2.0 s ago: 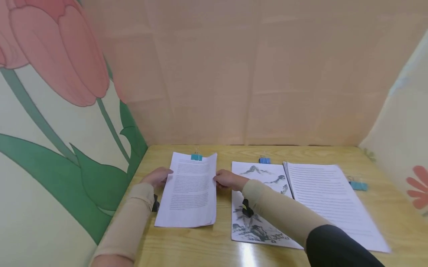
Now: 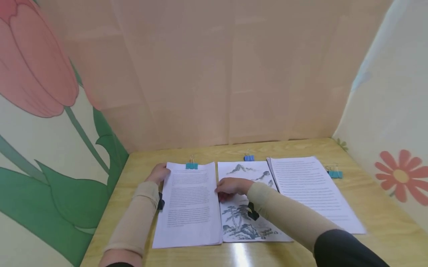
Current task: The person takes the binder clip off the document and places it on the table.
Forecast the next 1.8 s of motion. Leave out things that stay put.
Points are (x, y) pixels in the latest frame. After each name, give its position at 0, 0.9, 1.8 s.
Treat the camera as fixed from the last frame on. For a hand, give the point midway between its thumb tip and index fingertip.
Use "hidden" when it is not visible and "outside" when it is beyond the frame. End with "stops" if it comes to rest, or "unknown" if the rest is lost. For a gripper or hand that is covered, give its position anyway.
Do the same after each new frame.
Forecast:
right hand: (223, 193) (206, 161) unknown

